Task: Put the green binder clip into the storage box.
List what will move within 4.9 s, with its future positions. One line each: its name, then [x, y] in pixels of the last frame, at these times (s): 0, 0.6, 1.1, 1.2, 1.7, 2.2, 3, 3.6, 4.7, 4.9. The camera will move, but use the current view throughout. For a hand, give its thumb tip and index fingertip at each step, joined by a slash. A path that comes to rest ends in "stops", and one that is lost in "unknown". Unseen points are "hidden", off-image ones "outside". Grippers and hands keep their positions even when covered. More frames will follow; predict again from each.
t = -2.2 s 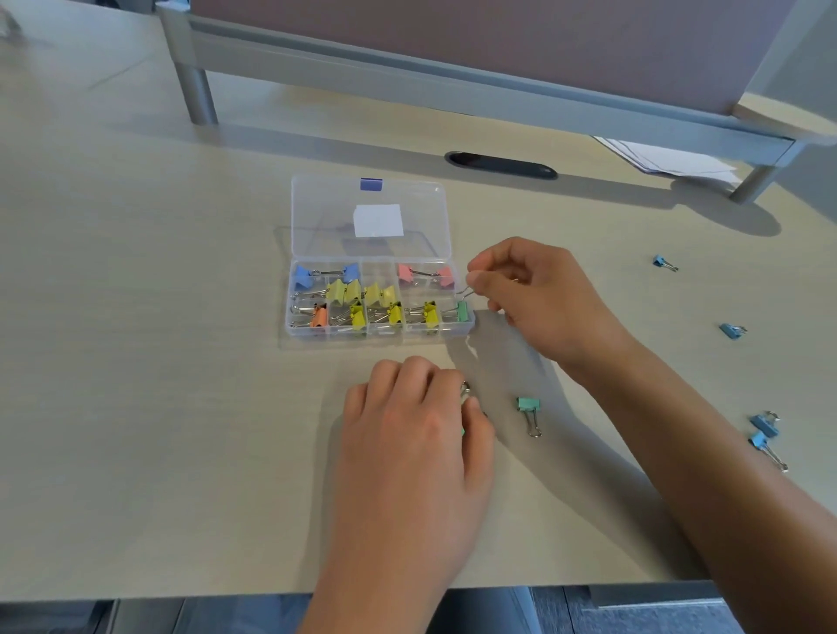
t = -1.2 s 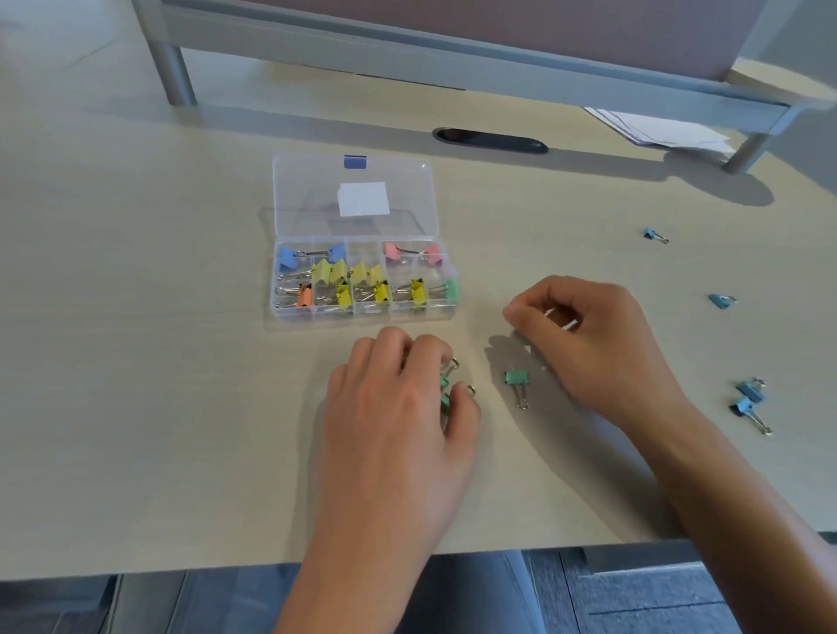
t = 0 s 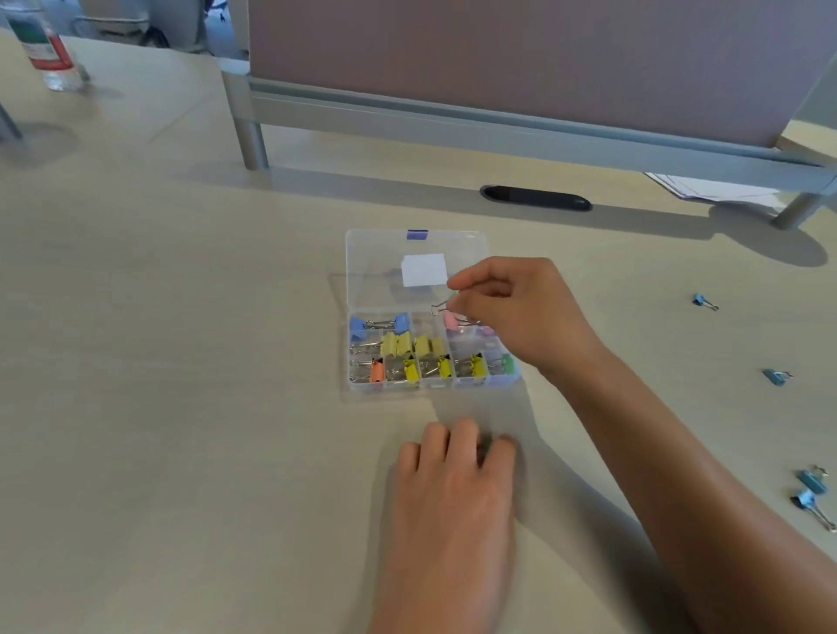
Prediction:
green binder clip: [451, 305] [430, 321] [432, 322] [431, 323] [430, 325] [428, 327] [439, 336] [439, 336] hidden hidden
green binder clip: hidden hidden hidden hidden hidden hidden [470, 461] [456, 454] [434, 328] [433, 330]
green binder clip: hidden hidden hidden hidden hidden hidden [457, 461] [421, 442] [428, 431] [428, 432]
left hand: [484, 490]/[504, 455] [478, 481]/[498, 456] [485, 481]/[495, 455] [489, 489]/[496, 462] [488, 487]/[493, 464] [489, 473]/[491, 466] [465, 479]/[451, 450] [430, 454]/[416, 437] [441, 455]/[431, 433] [441, 454]/[432, 433]
right hand: [456, 300]/[453, 287] [429, 307]/[432, 311] [448, 301]/[431, 310] [444, 304]/[426, 314] [444, 309]/[433, 321] [447, 313]/[436, 326] [513, 443]/[488, 426] [458, 459]/[451, 446] [431, 308]/[433, 312] [430, 312]/[431, 312]

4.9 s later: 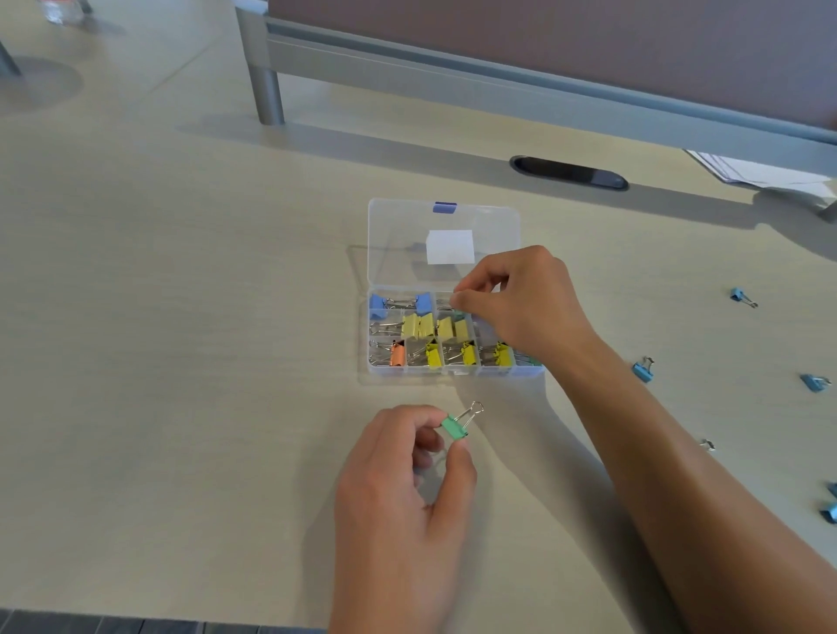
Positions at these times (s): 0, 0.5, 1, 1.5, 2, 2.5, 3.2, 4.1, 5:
green binder clip: [455, 426] [454, 427] [455, 428] [455, 428] [456, 429] [456, 430] [455, 429] [450, 416] [480, 263]
left hand: [468, 450]/[460, 429] [465, 448]/[462, 432] [466, 449]/[464, 433] [467, 449]/[464, 433] [466, 450]/[464, 436] [467, 449]/[463, 431] [463, 447]/[462, 432] [432, 434]/[415, 413] [435, 278]/[441, 256]
right hand: [455, 294]/[457, 294] [463, 291]/[453, 295] [459, 290]/[452, 294] [459, 290]/[449, 288] [473, 282]/[456, 292] [470, 292]/[456, 296] [483, 285]/[455, 305] [479, 423]/[444, 396] [481, 269]/[482, 254]

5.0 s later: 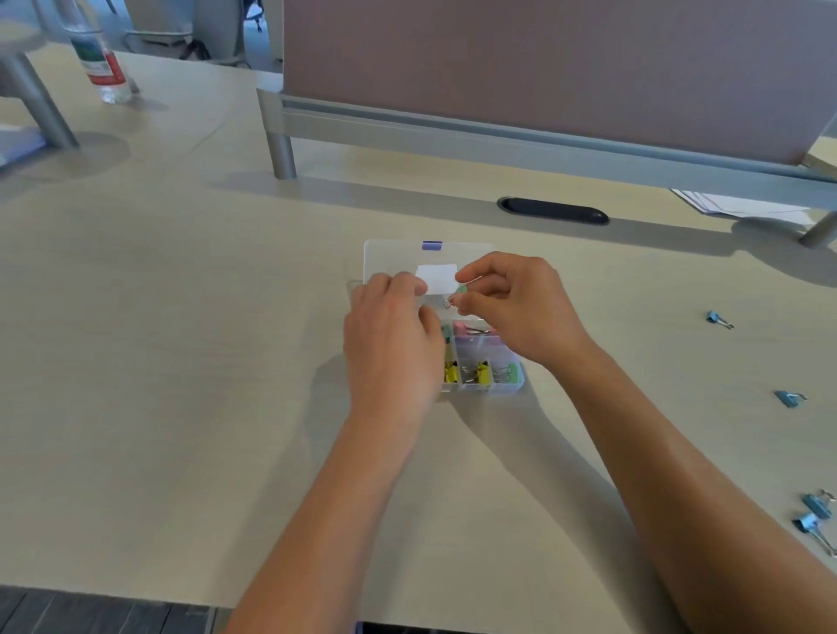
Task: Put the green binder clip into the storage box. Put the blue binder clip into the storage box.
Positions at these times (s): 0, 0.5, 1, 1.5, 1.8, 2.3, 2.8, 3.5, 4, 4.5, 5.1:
green binder clip: [459, 293] [455, 300] [448, 310] [445, 315] [445, 319] stops
blue binder clip: [618, 386] [618, 386] [618, 386] [618, 386] [618, 386] [618, 386] [618, 386] [618, 386] [618, 386] [630, 383] [759, 482]
blue binder clip: [674, 459] [674, 459] [674, 459] [674, 459] [674, 459] [674, 459] [674, 459] [674, 459] [674, 459] [676, 468] outside
left hand: [417, 306]/[423, 287] [406, 334]/[415, 311] [416, 333]/[417, 307] [427, 334]/[423, 313] [428, 335]/[425, 316] [428, 337]/[426, 316] [429, 338]/[423, 314] [428, 335]/[429, 317] [580, 362]/[580, 341] [622, 381]/[606, 380] [778, 480]/[765, 460]
right hand: [460, 297]/[461, 284] [458, 307]/[458, 297] [452, 313]/[452, 306] [447, 316]/[446, 310] [449, 316]/[447, 309] [457, 317]/[448, 311] [454, 316]/[448, 314] [466, 319]/[447, 317] [677, 392]/[664, 387] [673, 471]/[672, 465] outside

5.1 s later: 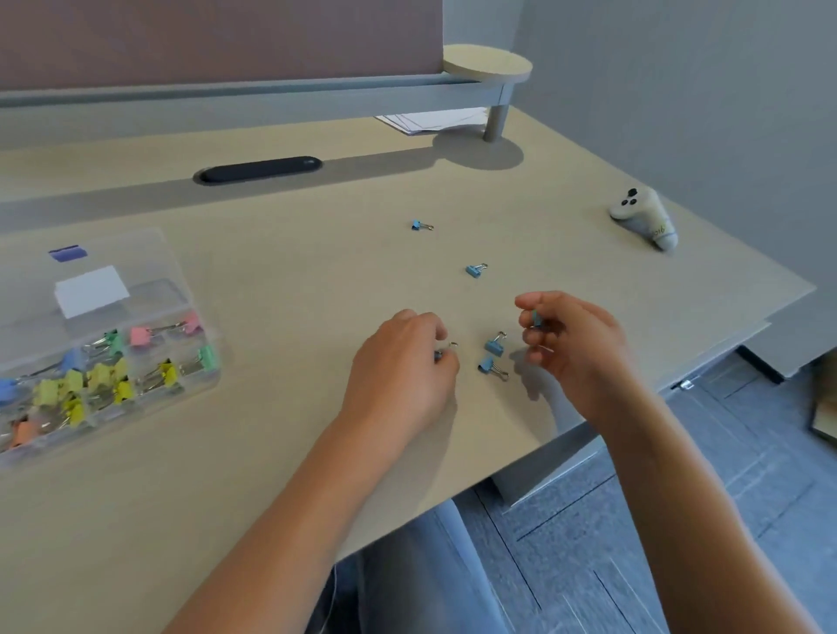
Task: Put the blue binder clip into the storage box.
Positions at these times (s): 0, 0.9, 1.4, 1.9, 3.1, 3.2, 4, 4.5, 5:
blue binder clip: [441, 352] [448, 340] [452, 318] hidden hidden hidden hidden [199, 491] [201, 426]
blue binder clip: [538, 320] [522, 308] [511, 304] hidden hidden hidden hidden [295, 371] [226, 410]
blue binder clip: [494, 345] [487, 324] hidden hidden hidden hidden hidden [294, 360] [235, 367]
blue binder clip: [488, 366] [452, 347] [453, 327] hidden [447, 328] [447, 328] [405, 340] [188, 458] [199, 408]
blue binder clip: [475, 271] [475, 271] [475, 271] [475, 271] [516, 253] [515, 250] [468, 272] [289, 340] [201, 314]
blue binder clip: [418, 225] [418, 225] [418, 225] [418, 225] [432, 240] [434, 242] [317, 351] [183, 477] [194, 419]
left hand: [448, 344]/[444, 331] [441, 340]/[448, 337] [437, 315]/[448, 310] [436, 304]/[447, 297] [420, 225]/[414, 244] [431, 250]/[425, 268] [402, 342]/[399, 349] [183, 458]/[209, 434] [167, 399]/[216, 373]
right hand: [534, 317]/[514, 310] [491, 322]/[490, 322] [488, 313]/[493, 308] [499, 253]/[486, 250] [525, 243]/[511, 265] [527, 242]/[513, 263] [473, 259]/[460, 281] [282, 337]/[256, 338] [205, 308]/[165, 309]

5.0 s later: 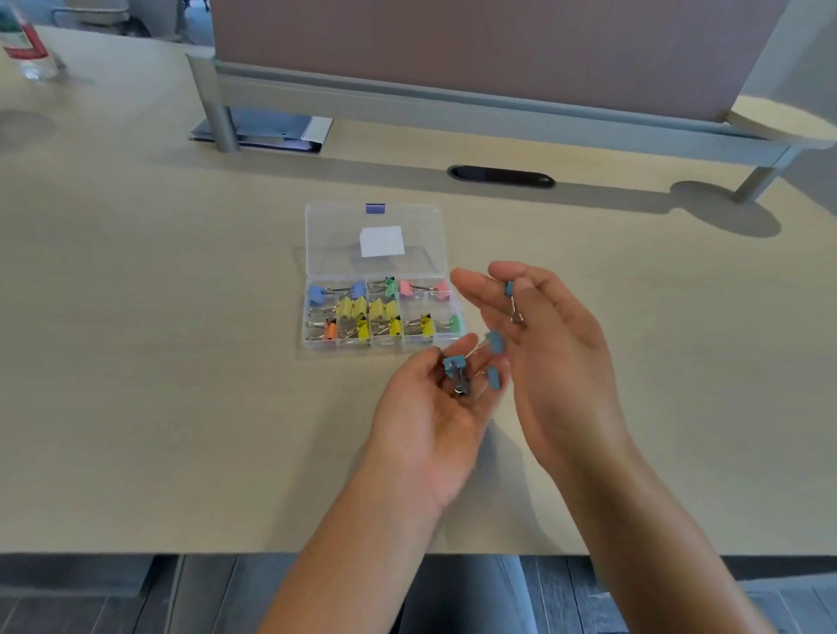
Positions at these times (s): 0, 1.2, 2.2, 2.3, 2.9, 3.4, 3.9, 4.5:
blue binder clip: [458, 380] [319, 400] hidden hidden hidden hidden hidden hidden
blue binder clip: [493, 376] [337, 441] hidden hidden hidden hidden hidden hidden
blue binder clip: [494, 342] [334, 418] hidden hidden hidden hidden hidden hidden
blue binder clip: [454, 365] [313, 397] hidden hidden hidden hidden hidden hidden
blue binder clip: [510, 292] [376, 356] [443, 384] [444, 385] [487, 322] [457, 283] [442, 301] hidden
blue binder clip: [452, 373] [321, 405] hidden hidden hidden hidden hidden hidden
left hand: [446, 349]/[483, 342] [309, 371]/[331, 358] [414, 258]/[426, 229] [414, 262]/[432, 235] [422, 263]/[444, 238] [411, 255]/[433, 234] [372, 259]/[404, 237] [414, 286]/[412, 290]
right hand: [524, 288]/[494, 278] [397, 367]/[380, 353] [447, 394]/[446, 382] [450, 393]/[449, 381] [487, 329]/[479, 323] [454, 282]/[462, 275] [444, 283]/[452, 289] [451, 293]/[453, 293]

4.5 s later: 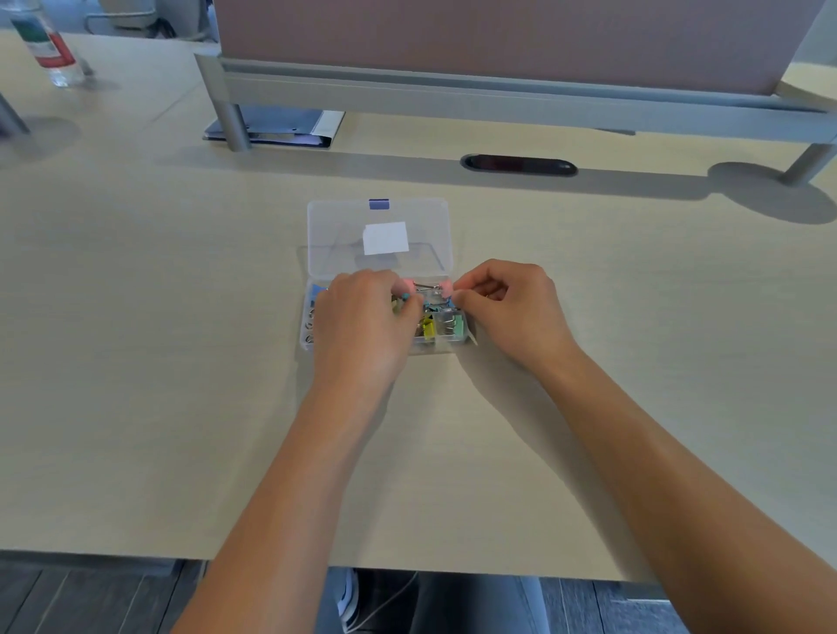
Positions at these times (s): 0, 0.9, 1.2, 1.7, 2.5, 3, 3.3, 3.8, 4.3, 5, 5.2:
left hand: [414, 287]/[413, 291] [426, 278]/[429, 267] [413, 284]/[420, 270] [371, 287]/[394, 248] [398, 266]/[393, 252] [454, 282]/[459, 252] [417, 274]/[434, 261] [344, 321]/[365, 294] [400, 321]/[413, 291] [402, 323]/[409, 283] [403, 325]/[414, 289]
right hand: [455, 293]/[457, 293] [468, 289]/[454, 287] [463, 294]/[450, 287] [453, 288]/[447, 290] [447, 293]/[446, 287] [505, 263]/[496, 273] [493, 274]/[484, 278] [446, 300]/[420, 292] [457, 299]/[434, 291] [455, 301]/[436, 290] [457, 297]/[438, 285]

